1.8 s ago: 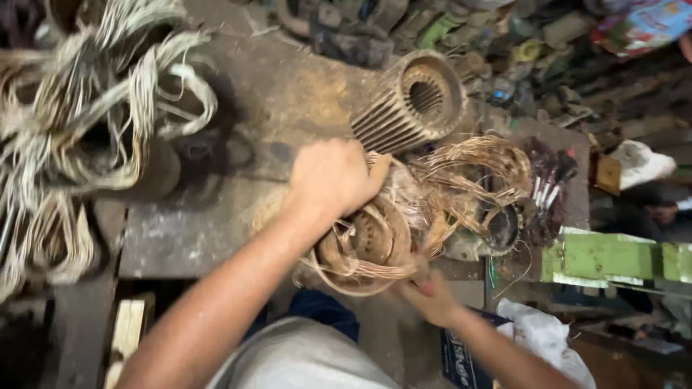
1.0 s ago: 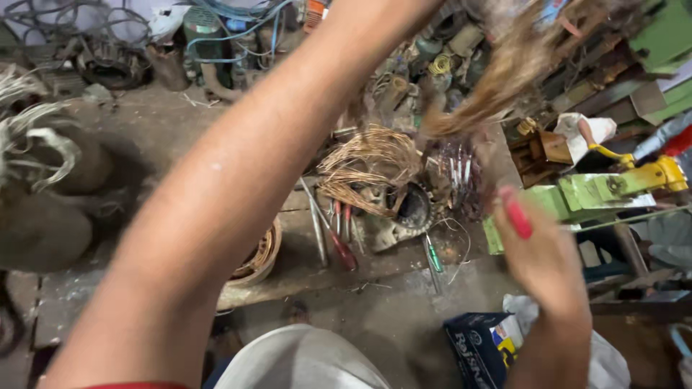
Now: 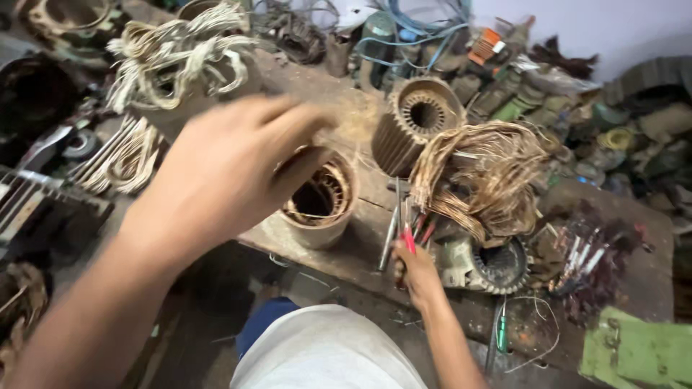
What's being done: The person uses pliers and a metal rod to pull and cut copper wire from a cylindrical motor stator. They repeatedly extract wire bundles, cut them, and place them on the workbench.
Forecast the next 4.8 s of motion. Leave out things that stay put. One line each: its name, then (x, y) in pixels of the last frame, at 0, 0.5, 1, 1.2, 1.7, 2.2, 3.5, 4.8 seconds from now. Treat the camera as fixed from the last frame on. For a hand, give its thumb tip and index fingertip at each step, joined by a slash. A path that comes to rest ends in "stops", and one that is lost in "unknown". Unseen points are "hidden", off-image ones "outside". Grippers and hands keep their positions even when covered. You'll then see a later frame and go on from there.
smooth cylindrical motor stator: (318, 202) (318, 202) (297, 201) (258, 216) (254, 229) (338, 223) (283, 169) (309, 168)
small red-handled pliers: (407, 236) (374, 227) stops
long red-handled screwdriver: (397, 228) (397, 228) (397, 228) (397, 228) (397, 228) (397, 228) (401, 215) (316, 162)
left hand: (326, 157)/(318, 130) (300, 263)/(296, 242) (324, 229)/(300, 193) (246, 232)/(233, 213) (199, 212)/(196, 222) (320, 169)/(316, 173) (113, 167)/(211, 119) (315, 114)/(305, 98)
right hand: (399, 244)/(394, 248) (386, 239)/(396, 226) (363, 223)/(355, 219) (341, 217)/(331, 218) (353, 247)/(340, 240) (415, 276)/(400, 263) (397, 251)/(405, 235) (384, 181)/(372, 166)

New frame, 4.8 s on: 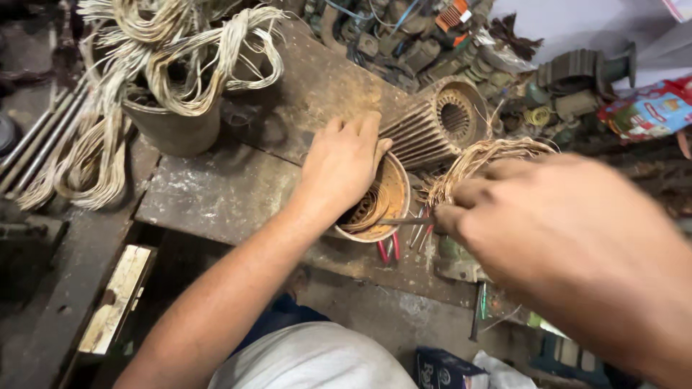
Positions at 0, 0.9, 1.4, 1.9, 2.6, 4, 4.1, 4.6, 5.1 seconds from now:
smooth cylindrical motor stator: (368, 198) (373, 192) (368, 197) (357, 203) (361, 195) (369, 191) (350, 195) stops
long red-handled screwdriver: (422, 220) (510, 265) (390, 240) stops
large long-handled wire cutters: (423, 232) (423, 232) (423, 232) (426, 218) (500, 272) (425, 199) (442, 213) (442, 219) (427, 213)
left hand: (387, 144)/(373, 120) (404, 194)/(398, 143) (389, 210)/(392, 145) (369, 188)/(385, 150) (358, 202)/(359, 154) (382, 201)/(370, 165) (410, 213)/(412, 157) (458, 225)/(476, 180) (468, 222)/(482, 180)
right hand: (513, 257)/(481, 228) (522, 312)/(533, 290) (414, 232)/(420, 228) (421, 218)/(425, 225) (518, 304)/(526, 279) (460, 194)/(449, 167) (465, 201)/(467, 180) (485, 274)/(493, 186) (492, 244)/(501, 182)

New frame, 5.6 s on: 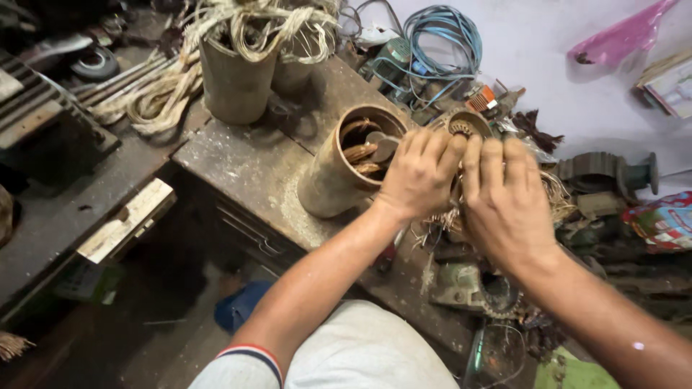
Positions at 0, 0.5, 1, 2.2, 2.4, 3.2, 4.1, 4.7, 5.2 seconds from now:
smooth cylindrical motor stator: (348, 162) (348, 162) (348, 162) (362, 157) (362, 154) (363, 154) (361, 166) stops
large long-handled wire cutters: (398, 151) (393, 155) (437, 187) (407, 156) (402, 158) (446, 173) (435, 141) (415, 173) (400, 169)
left hand: (452, 163)/(460, 137) (446, 158)/(454, 127) (420, 169)/(432, 143) (364, 168)/(356, 157) (363, 162)/(356, 152) (375, 159)/(358, 160) (355, 184)/(348, 158) (357, 173)/(353, 155) (359, 176)/(355, 159)
right hand: (475, 189)/(478, 136) (463, 163)/(474, 130) (459, 197)/(466, 185) (428, 157)/(427, 149) (425, 159)/(428, 153) (413, 207)/(435, 209) (432, 153)/(447, 151) (455, 169)/(437, 150) (411, 126)/(423, 129)

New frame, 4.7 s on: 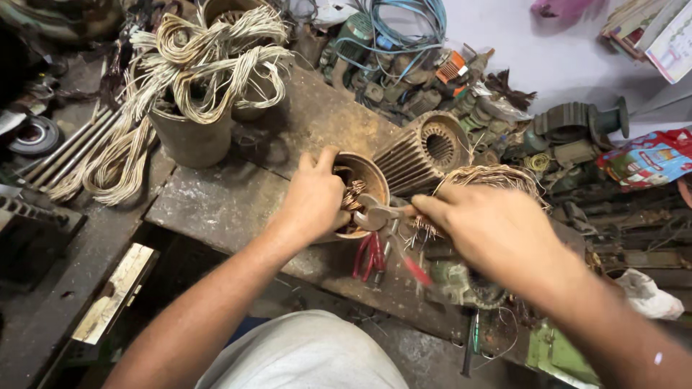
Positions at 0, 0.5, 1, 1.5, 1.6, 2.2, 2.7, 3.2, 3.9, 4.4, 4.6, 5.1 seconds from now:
smooth cylindrical motor stator: (348, 197) (344, 197) (351, 197) (327, 206) (327, 206) (327, 206) (327, 206) (327, 206) (327, 206) (336, 204) (326, 196) (330, 193)
large long-handled wire cutters: (398, 229) (382, 216) (388, 216) (429, 254) (431, 254) (361, 216) (364, 210) (366, 211) (363, 200) (388, 217) (391, 218) (376, 176)
left hand: (339, 213)/(332, 194) (341, 218)/(335, 200) (354, 227)/(350, 178) (433, 228)/(433, 177) (439, 227)/(431, 179) (424, 197)/(418, 167) (430, 191)/(419, 168) (438, 196)/(426, 166) (443, 190)/(421, 173) (357, 223)/(340, 180) (331, 218)/(317, 186) (325, 210)/(320, 189)
right hand: (438, 223)/(417, 200) (387, 170)/(400, 170) (420, 196)/(398, 173) (436, 266)/(453, 170) (448, 247)/(450, 170) (447, 209)/(439, 157) (435, 178)/(447, 155) (437, 189)/(440, 154) (432, 181)/(453, 170) (428, 218)/(429, 204) (409, 212)/(408, 206) (375, 161)/(404, 161)

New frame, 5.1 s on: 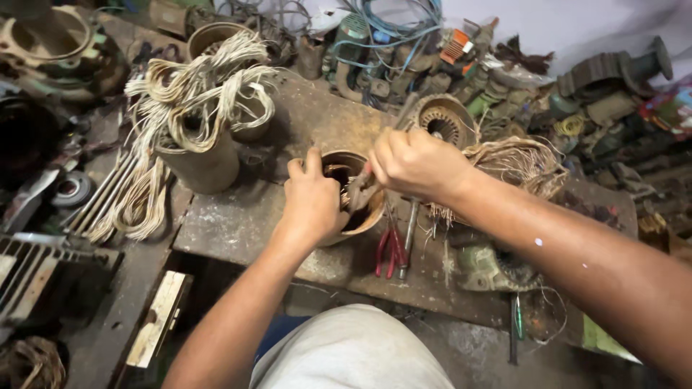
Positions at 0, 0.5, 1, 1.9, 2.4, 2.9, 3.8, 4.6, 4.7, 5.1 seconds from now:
smooth cylindrical motor stator: (341, 197) (346, 191) (351, 194) (351, 199) (353, 198) (355, 198) (350, 192) (337, 209) (330, 218) (337, 224)
large long-handled wire cutters: (373, 173) (469, 233) (445, 338) (459, 274) (424, 235) (385, 186) (453, 255) (429, 302) (429, 288) (424, 260)
left hand: (336, 214)/(329, 195) (357, 220)/(340, 201) (359, 239)/(340, 204) (360, 217)/(345, 204) (352, 222)/(343, 208) (355, 221)/(346, 203) (352, 209)/(343, 174) (309, 239)/(315, 202) (320, 254)/(314, 220) (388, 247)/(363, 255)
right hand: (370, 159)/(397, 154) (509, 259)/(514, 248) (451, 367)/(463, 382) (489, 345)/(483, 331) (424, 271)/(435, 257) (423, 220)/(404, 181) (499, 276)/(516, 249) (423, 314)/(428, 308) (423, 309)/(435, 296) (420, 283)/(436, 258)

